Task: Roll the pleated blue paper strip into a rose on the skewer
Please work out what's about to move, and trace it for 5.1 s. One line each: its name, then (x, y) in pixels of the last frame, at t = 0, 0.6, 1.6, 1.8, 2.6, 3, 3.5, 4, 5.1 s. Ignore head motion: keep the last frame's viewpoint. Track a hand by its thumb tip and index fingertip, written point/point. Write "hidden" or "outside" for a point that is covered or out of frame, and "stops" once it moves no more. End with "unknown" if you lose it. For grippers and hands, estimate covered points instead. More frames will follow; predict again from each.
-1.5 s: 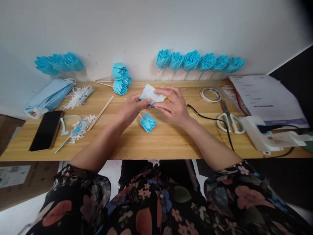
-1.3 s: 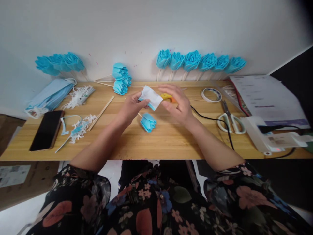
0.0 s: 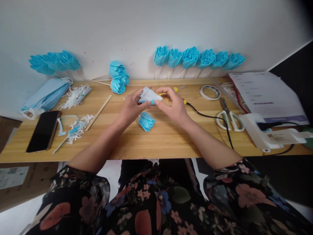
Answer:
blue and white paper piece: (150, 97) (156, 92) (153, 103) (153, 103) (153, 97) (154, 97) (156, 95) (155, 97) (155, 100)
left hand: (154, 103)/(152, 89) (155, 99)/(153, 98) (157, 101)/(150, 110) (157, 101)/(150, 110) (152, 97)/(148, 107) (151, 97)/(148, 107) (154, 95)/(149, 107) (151, 90)/(147, 104) (155, 96)/(145, 107)
right hand: (154, 102)/(153, 94) (155, 98)/(157, 98) (155, 103)/(156, 102) (157, 103)/(156, 102) (157, 91)/(155, 95) (159, 89)/(163, 97) (151, 100)/(154, 99) (153, 99)/(161, 106) (152, 99)/(160, 105)

